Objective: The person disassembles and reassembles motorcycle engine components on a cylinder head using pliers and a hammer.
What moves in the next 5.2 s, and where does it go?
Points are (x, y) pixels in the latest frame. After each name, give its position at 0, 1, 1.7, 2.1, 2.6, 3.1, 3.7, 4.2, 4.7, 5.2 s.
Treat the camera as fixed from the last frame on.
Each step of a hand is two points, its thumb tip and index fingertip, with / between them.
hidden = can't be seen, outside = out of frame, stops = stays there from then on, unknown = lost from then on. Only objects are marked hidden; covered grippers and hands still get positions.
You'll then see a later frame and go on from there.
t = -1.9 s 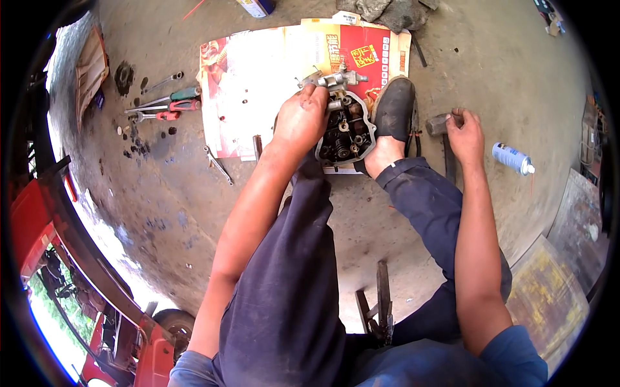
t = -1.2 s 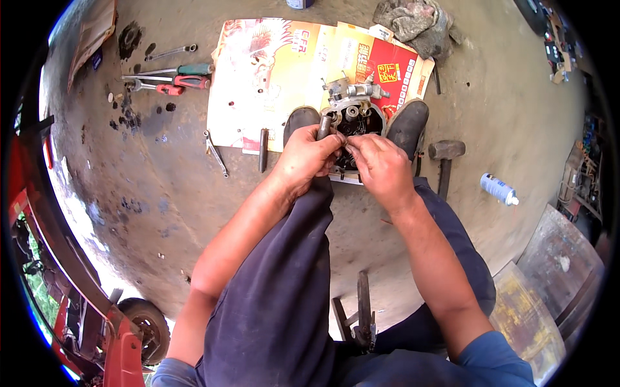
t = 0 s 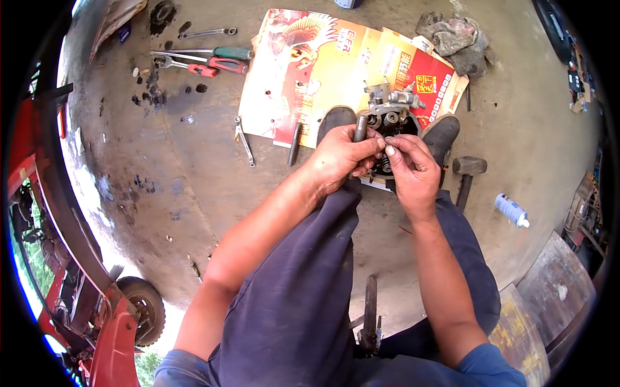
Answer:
metal punch rod: (360, 129) (288, 111) (287, 119) stops
left hand: (383, 139)/(381, 144) (290, 120)/(282, 111) (272, 120)/(263, 113) (268, 118)/(262, 112) (306, 76)/(300, 73) (325, 61)/(323, 63) (387, 76)/(387, 75) (319, 79)/(327, 71) (335, 116)/(336, 106) (369, 143)/(375, 132)
right hand: (389, 149)/(390, 140) (402, 114)/(404, 110) (397, 115)/(398, 109) (411, 111)/(411, 106) (409, 128)/(411, 123) (410, 115)/(410, 111) (405, 79)/(404, 70) (404, 113)/(405, 109) (403, 110)/(398, 107) (381, 139)/(382, 125)

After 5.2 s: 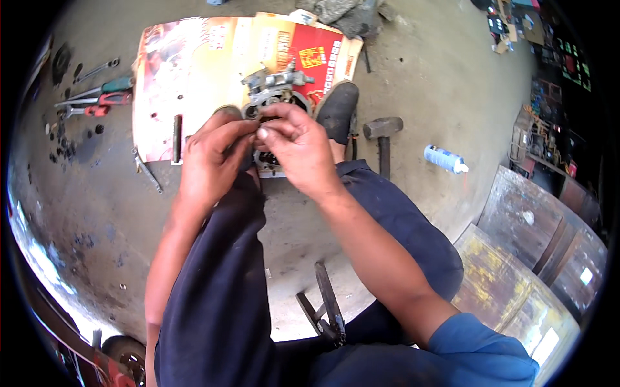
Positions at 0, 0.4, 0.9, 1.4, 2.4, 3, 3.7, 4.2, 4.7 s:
left hand: (250, 138)/(252, 125) (247, 142)/(253, 127) (202, 139)/(203, 129) (198, 143)/(198, 138) (191, 145)/(191, 140) (131, 158)/(134, 152) (166, 172)/(168, 171) (180, 192)/(182, 188) (181, 202)/(184, 198)
right hand: (263, 130)/(262, 116) (264, 131)/(256, 134) (291, 102)/(291, 94) (288, 105)/(283, 98) (292, 121)/(282, 97) (294, 120)/(281, 102) (298, 188)/(304, 195) (332, 192)/(340, 184) (330, 196)/(335, 182)

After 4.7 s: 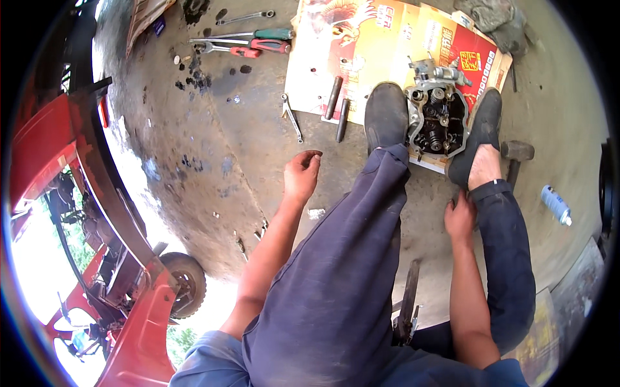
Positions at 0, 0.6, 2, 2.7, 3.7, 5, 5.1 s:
metal punch rod: hidden hidden hidden (533, 297) (435, 81) stops
left hand: (316, 158)/(319, 154) (259, 127)/(266, 119) (251, 185)/(256, 180) (582, 293)/(554, 269) (439, 27)/(427, 56) (448, 31)/(432, 58) (444, 29)/(429, 55)
right hand: (452, 200)/(461, 189) (464, 254)/(477, 225) (482, 220)/(481, 223) unknown

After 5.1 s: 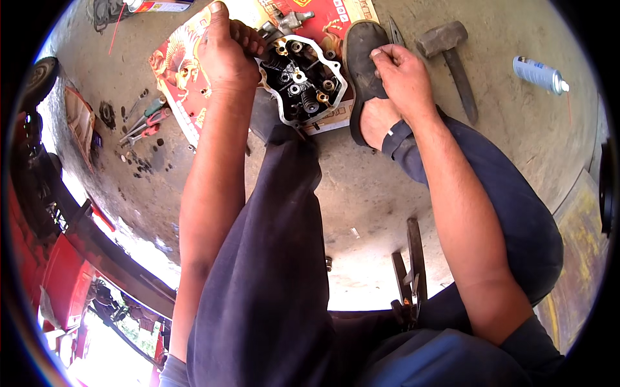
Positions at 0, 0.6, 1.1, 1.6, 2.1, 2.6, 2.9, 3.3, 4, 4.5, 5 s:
small sledge hammer: (451, 60) (451, 60) (451, 60) (451, 60) (451, 60) (451, 60) (451, 60) (452, 59) (178, 23) (60, 69) outside
metal punch rod: (258, 53) (235, 41) (249, 46) (256, 49) (255, 48) (232, 47) (234, 48) (238, 46) (251, 47) (260, 41) (261, 45)
left hand: (217, 6)/(227, 39) (189, 8)/(212, 36) (200, 11)/(224, 35) (201, 10)/(223, 36) (213, 4)/(228, 34) (226, 18)/(243, 40) (238, 22)/(257, 45) (246, 20)/(262, 42) (257, 23)/(268, 24) (263, 22)/(275, 27) (266, 25)/(280, 40)
right hand: (373, 52)/(372, 56) (365, 47)/(366, 52) (365, 41)/(372, 50) (366, 42)/(371, 49) (363, 44)/(369, 50) (366, 29)/(370, 37) (430, 11)/(431, 16) (445, 71)/(455, 62) (235, 28)/(252, 1) (123, 19)/outside outside

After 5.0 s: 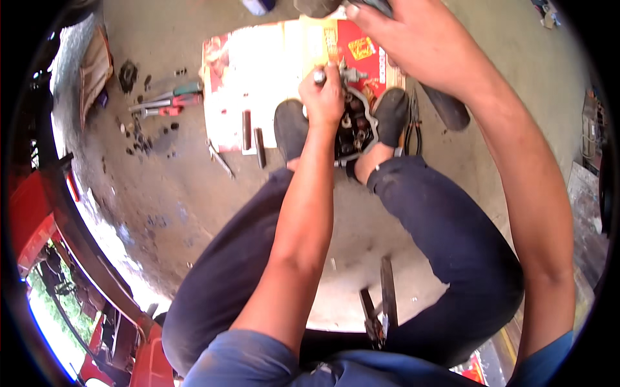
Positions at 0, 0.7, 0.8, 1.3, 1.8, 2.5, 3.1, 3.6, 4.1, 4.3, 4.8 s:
small sledge hammer: (376, 8) (465, 135) (463, 135) (456, 137) (452, 133) stops
needle-nose pliers: (414, 126) (414, 126) (414, 126) (414, 126) (414, 126) (414, 126) (420, 123) (436, 112) (345, 149) (339, 139) (332, 137)
metal punch rod: (320, 77) (269, 60) (275, 62) outside (279, 130) (263, 154) (237, 117) (239, 122) (236, 129) stops
left hand: (331, 64)/(336, 80) (274, 30)/(281, 53) (279, 32)/(285, 54) outside (296, 128)/(283, 136) (271, 155)/(264, 151) (242, 119)/(233, 114) (241, 127)/(236, 128) (328, 154)/(344, 126) (327, 147)/(337, 119) (324, 139)/(329, 112)
right hand: (357, 14)/(353, 1) (461, 124)/(459, 134) (458, 124)/(457, 135) (456, 136)/(466, 136) (390, 132)/(397, 124) (336, 105)/(340, 93) (414, 137)/(428, 124) (436, 127)/(429, 115) (363, 184)/(337, 161) (364, 174)/(330, 152) (353, 165)/(324, 142)

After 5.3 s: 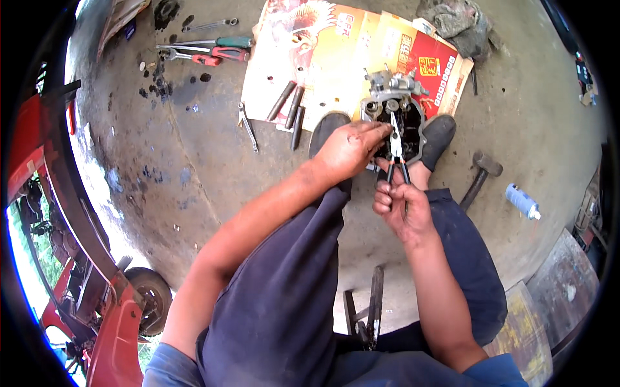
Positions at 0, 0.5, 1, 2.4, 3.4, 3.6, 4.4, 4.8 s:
needle-nose pliers: (396, 153) (419, 145) (428, 131) (430, 126) (473, 161) (464, 167) (445, 163) (445, 163)
left hand: (380, 145)/(389, 126) (377, 143)/(383, 115) (376, 139)/(359, 94) (376, 138)/(358, 92) (377, 138)/(359, 91) (377, 134)/(362, 90) (330, 120)/(326, 111) (334, 117)/(332, 109)
right hand: (401, 195)/(380, 163) (416, 186)/(413, 154) (419, 157)/(433, 129) (422, 145)/(432, 120) (460, 162)/(471, 162) (451, 170)/(466, 170) (365, 125)/(420, 97) (388, 116)/(416, 92)

